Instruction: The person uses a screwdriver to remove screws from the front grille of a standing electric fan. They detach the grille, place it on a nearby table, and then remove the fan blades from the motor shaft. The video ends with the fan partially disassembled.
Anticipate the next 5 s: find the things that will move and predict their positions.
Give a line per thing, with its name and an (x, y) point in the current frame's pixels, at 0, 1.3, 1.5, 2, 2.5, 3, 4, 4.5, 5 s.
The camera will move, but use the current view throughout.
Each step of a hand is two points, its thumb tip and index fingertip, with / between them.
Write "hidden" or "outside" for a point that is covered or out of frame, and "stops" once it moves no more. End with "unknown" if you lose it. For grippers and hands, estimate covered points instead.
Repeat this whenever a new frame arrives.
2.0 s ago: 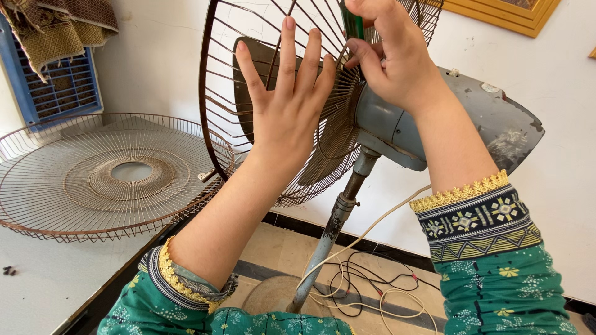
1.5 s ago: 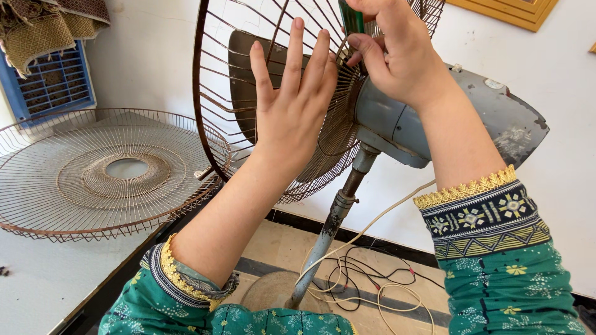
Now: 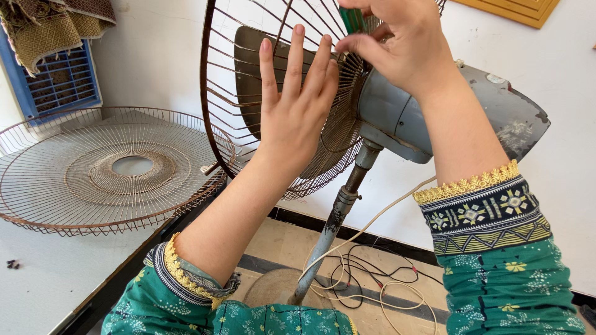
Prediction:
green-handled screwdriver: (354, 24) (359, 22) (357, 26) (353, 16) (356, 20) (365, 23) (372, 21) (364, 20) (360, 21)
left hand: (312, 94)/(321, 64) (308, 94)/(315, 72) (308, 93)/(315, 71) (306, 93)/(316, 68) (304, 93)/(316, 68) (302, 93)/(315, 72) stops
right hand: (351, 36)/(349, 4) (361, 34)/(359, 3) (351, 35)/(353, 9) (355, 27)/outside (365, 26)/outside (367, 32)/(371, 4) (371, 24)/outside (366, 24)/(365, 9) (363, 29)/(361, 9)

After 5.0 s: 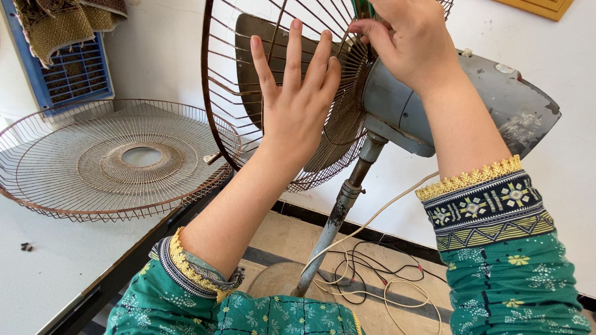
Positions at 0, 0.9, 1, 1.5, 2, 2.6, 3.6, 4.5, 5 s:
green-handled screwdriver: (365, 12) (357, 11) (356, 13) (357, 11) (360, 12) (362, 16) (372, 3) outside (360, 4)
right hand: (368, 20)/outside (362, 20)/(364, 3) (365, 22)/(362, 3) (360, 19)/outside (359, 22)/outside (358, 29)/outside (382, 7)/outside outside (387, 8)/outside

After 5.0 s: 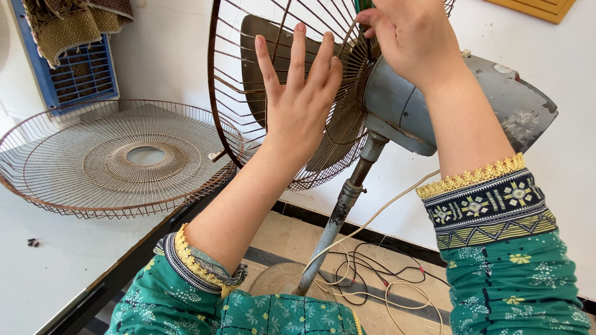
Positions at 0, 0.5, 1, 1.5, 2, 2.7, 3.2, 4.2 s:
green-handled screwdriver: (364, 7) (364, 9) (262, 277) (262, 277) (262, 277) (262, 277) (262, 277) (272, 274)
grey pedestal fan with rusty rear grille: (372, 91) (373, 93) (369, 93) (381, 147) (392, 202) stops
right hand: (390, 12)/outside (374, 14)/(371, 9) (360, 50)/(359, 47) (321, 240)/(318, 229) (302, 282)/(300, 268) (332, 275)/(322, 266) (341, 292)/(323, 276) (300, 277)/(305, 257)

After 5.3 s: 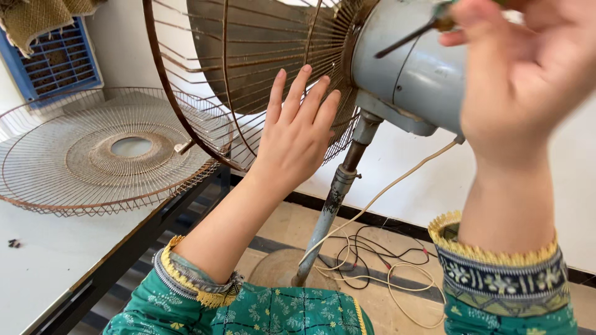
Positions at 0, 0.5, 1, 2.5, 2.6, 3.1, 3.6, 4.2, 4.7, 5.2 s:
green-handled screwdriver: (440, 20) (410, 7) outside outside outside (403, 10) (509, 75) hidden hidden hidden
grey pedestal fan with rusty rear grille: (363, 51) (371, 61) (369, 55) (377, 52) (379, 54) (381, 65) (393, 94) (368, 85) outside outside
left hand: (327, 126)/(335, 93) (332, 106)/(342, 83) (350, 29)/outside (357, 18)/outside (354, 25)/outside (338, 57)/(360, 19) (332, 83)/(345, 48) (291, 36)/outside outside unknown

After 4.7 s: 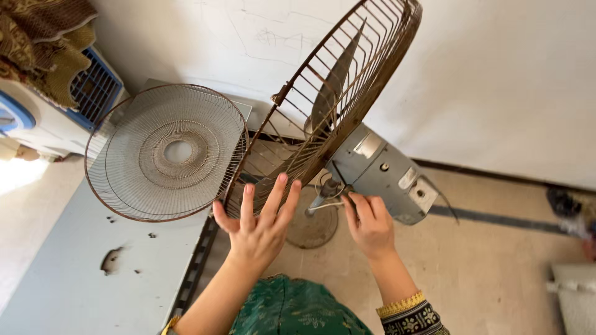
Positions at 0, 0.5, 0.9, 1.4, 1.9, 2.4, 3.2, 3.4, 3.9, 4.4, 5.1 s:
green-handled screwdriver: (346, 188) (332, 209) (324, 209) (344, 206) (358, 206) (356, 206) (359, 202) (358, 202) (357, 201) stops
left hand: (276, 199)/(293, 180) (274, 200)/(291, 183) (281, 213)/(290, 190) (300, 232)/(328, 211) (339, 245)/(353, 225) (346, 243)/(356, 227) (346, 251)/(363, 228) (350, 250)/(364, 228) (352, 251)/(367, 229) (349, 250)/(368, 228) (346, 250)/(367, 229)
right hand: (344, 201)/(353, 195) (329, 218)/(340, 213) (320, 214)/(330, 210) (339, 214)/(348, 209) (356, 211)/(364, 204) stops

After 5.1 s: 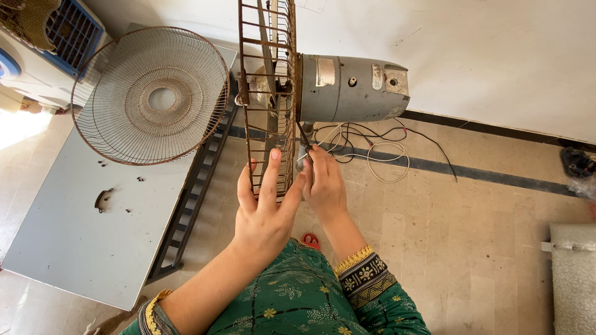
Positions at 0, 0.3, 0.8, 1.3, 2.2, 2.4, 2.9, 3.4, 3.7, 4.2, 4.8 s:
green-handled screwdriver: (307, 146) (309, 149) (314, 153) (315, 153) (315, 151) (316, 153) (316, 152) (316, 149) (319, 152) (313, 157) (308, 166)
grey pedestal fan with rusty rear grille: (302, 88) (302, 89) (306, 85) (309, 83) (312, 82) (311, 83) (310, 83) (295, 106) (295, 106) (295, 106) (275, 125)
left hand: (279, 193)/(299, 172) (281, 192)/(298, 172) (283, 192)/(300, 170) (282, 191)/(302, 170) (282, 189)/(309, 167) (285, 191)/(306, 171) (287, 191)/(307, 168) (311, 224)/(322, 208) (335, 191)/(310, 160) (312, 161)/(287, 145) (288, 151)/(272, 140)
right hand: (305, 162)/(313, 150) (308, 158)/(316, 150) (311, 164)/(321, 157) (311, 162)/(323, 156) (312, 162)/(324, 152) (316, 164)/(323, 151) (316, 163)/(324, 151) (319, 160)/(325, 149) (323, 162)/(331, 150) (320, 167)/(327, 154) (319, 176)/(322, 161)

